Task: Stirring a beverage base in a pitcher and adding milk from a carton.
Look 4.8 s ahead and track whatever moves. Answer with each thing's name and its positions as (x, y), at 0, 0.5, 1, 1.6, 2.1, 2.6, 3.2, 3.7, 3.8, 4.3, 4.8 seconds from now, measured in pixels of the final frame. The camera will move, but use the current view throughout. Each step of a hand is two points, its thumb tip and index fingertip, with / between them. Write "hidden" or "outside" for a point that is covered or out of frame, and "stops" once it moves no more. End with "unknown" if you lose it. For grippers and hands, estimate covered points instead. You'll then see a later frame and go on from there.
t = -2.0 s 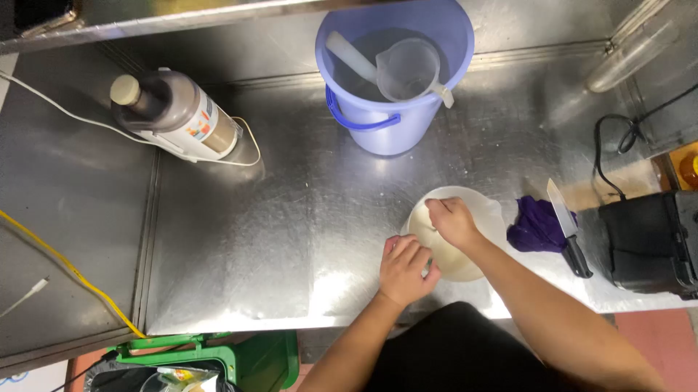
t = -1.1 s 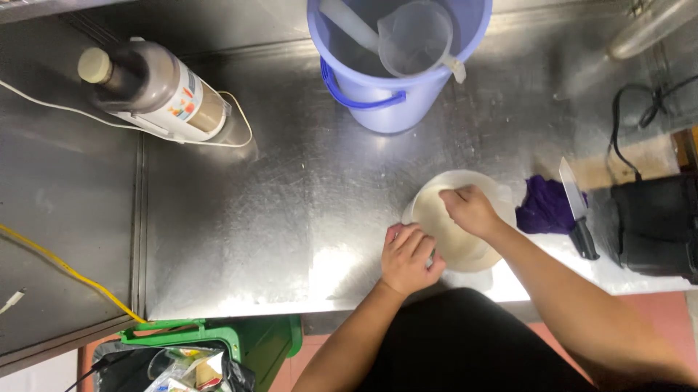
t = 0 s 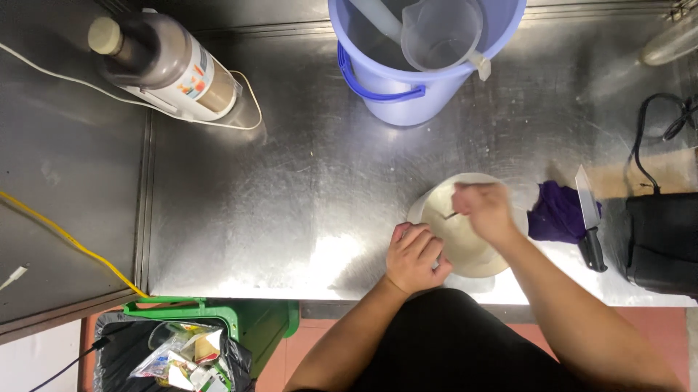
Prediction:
long metal stirring spoon: (452, 215) (452, 215) (450, 207) (457, 210) (464, 208) (463, 207) (449, 205) (459, 192) (454, 197) (465, 191) (459, 197)
right hand: (463, 191)/(463, 208) (457, 193)/(458, 212) (450, 194)/(461, 215) (447, 216)/(450, 215) (455, 211)/(461, 215) (451, 212)/(458, 217) (443, 217)/(448, 223) (446, 200)/(450, 202) (443, 199)/(446, 200) (452, 198)/(458, 201) (450, 205)/(456, 211)

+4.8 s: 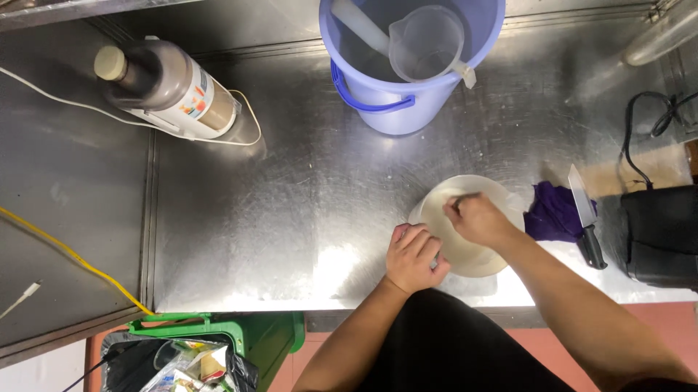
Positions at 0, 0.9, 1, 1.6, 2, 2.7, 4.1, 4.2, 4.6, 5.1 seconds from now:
long metal stirring spoon: (455, 203) (448, 205) (453, 210) (458, 202) (468, 216) (465, 213) (458, 222) (457, 229) hidden hidden
left hand: (441, 252)/(437, 245) (440, 256)/(436, 251) (439, 254)/(436, 249) (438, 256)/(435, 249) (437, 254)/(436, 246) (437, 254)/(437, 247) (437, 255)/(434, 250) (437, 257)/(435, 250) (434, 254)/(434, 249) (419, 245)/(432, 234)
right hand: (447, 210)/(453, 216) (437, 210)/(443, 216) (448, 214)/(452, 217) (451, 205)/(455, 207) (477, 214)/(478, 217) (460, 210)/(467, 214) (448, 229)/(451, 231) (457, 228)/(461, 228) (480, 240)/(482, 238) (477, 229)/(480, 233)

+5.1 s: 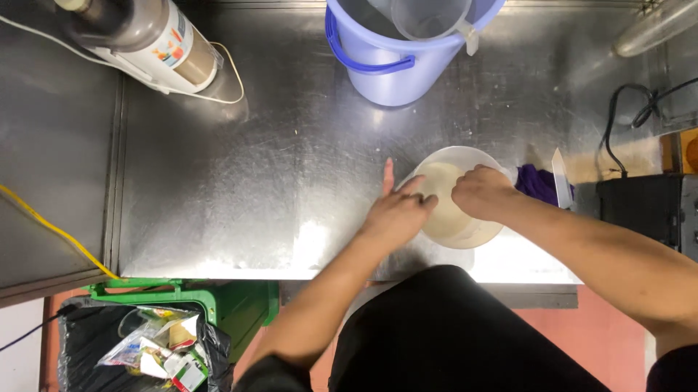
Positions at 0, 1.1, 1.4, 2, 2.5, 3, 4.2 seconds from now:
long metal stirring spoon: hidden (472, 193) (445, 196) (458, 215) (456, 217) (466, 212) hidden
green-handled utensil: hidden (450, 184) (443, 185) (443, 195) (437, 196) (453, 198) (434, 196)
left hand: (414, 211)/(427, 201) (436, 186)/(438, 171) (429, 186)/(435, 173) (424, 199)/(435, 186) (421, 199)/(426, 186) (440, 196)/(440, 178) (434, 201)/(437, 191)
right hand: (472, 199)/(474, 203) (505, 198)/(503, 199) (476, 203)/(475, 203) (498, 223)/(492, 222) (494, 224)/(497, 221) (514, 227)/(511, 220) (475, 217)/(472, 212)

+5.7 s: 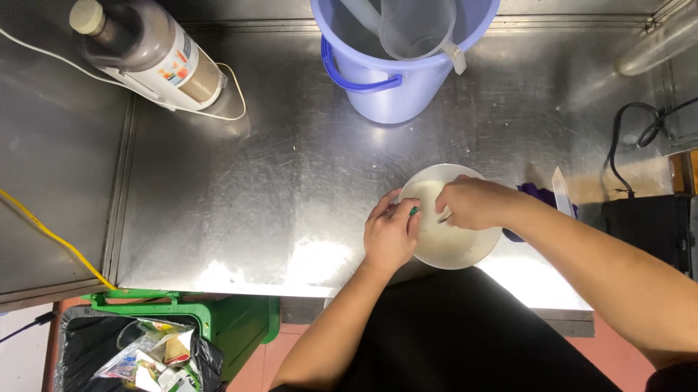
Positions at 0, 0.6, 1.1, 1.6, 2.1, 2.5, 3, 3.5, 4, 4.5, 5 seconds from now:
long metal stirring spoon: (445, 218) (442, 203) (451, 200) (445, 205) (448, 211) (434, 215) (430, 214) (439, 210) (429, 220) (430, 217) (429, 227)
right hand: (456, 223)/(449, 216) (442, 207)/(445, 203) (449, 200)/(453, 198) (445, 210)/(449, 207) (447, 211)/(449, 207) (443, 212)/(433, 218) (440, 208)/(430, 218) (437, 213)/(442, 211) (428, 221)/(427, 219) (429, 222)/(430, 220) (433, 235)/(428, 231)

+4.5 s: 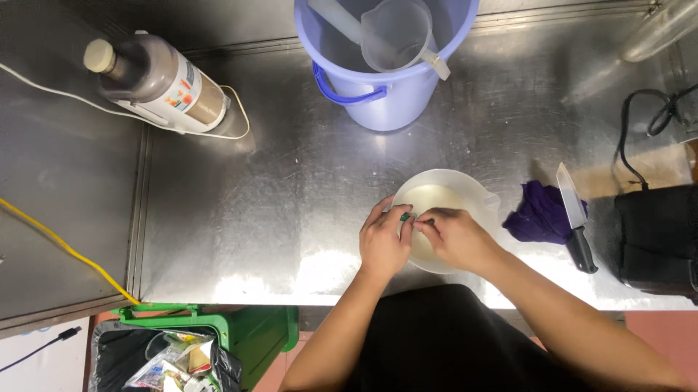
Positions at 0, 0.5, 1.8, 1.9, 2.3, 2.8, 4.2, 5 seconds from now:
long metal stirring spoon: (421, 221) (421, 231) (475, 228) (476, 223) (468, 208) (426, 198) (469, 213) (440, 211)
green-handled utensil: (405, 217) (404, 215) (401, 214) (401, 214) hidden hidden (424, 223) (418, 240)
left hand: (410, 219)/(409, 208) (408, 217)/(409, 205) (410, 216)/(406, 205) (408, 216)/(405, 207) (424, 240)/(431, 230) (462, 247)/(453, 243) (409, 250)/(419, 241) (415, 255)/(422, 250)
right hand: (420, 227)/(421, 224) (424, 239)/(420, 236) (480, 233)/(483, 227) (481, 229)/(484, 223) (471, 214)/(473, 207) (433, 200)/(431, 194) (482, 228)/(487, 220) (437, 218)/(440, 212)

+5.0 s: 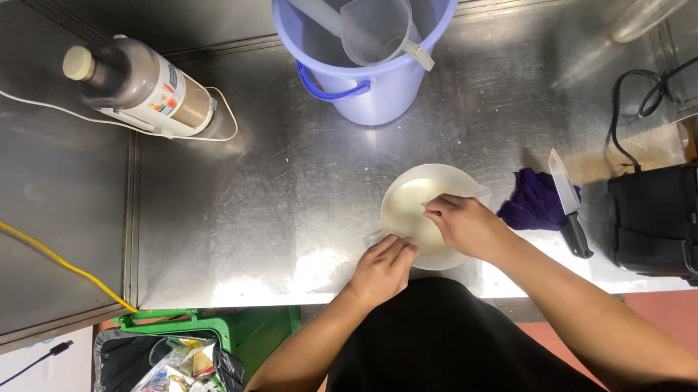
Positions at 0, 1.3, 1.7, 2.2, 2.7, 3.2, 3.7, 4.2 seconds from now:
long metal stirring spoon: (430, 209) (421, 216) (422, 209) (427, 220) (429, 230) (419, 225) (422, 215) (425, 206)
left hand: (406, 255)/(412, 250) (416, 256)/(415, 246) (417, 264)/(420, 253) stops
right hand: (427, 216)/(430, 210) (441, 223)/(445, 225) (441, 211)/(456, 216) (453, 227)/(466, 235) (460, 245)/(472, 250) (459, 236)/(460, 234) (444, 205)/(444, 203) (448, 210)/(449, 211)

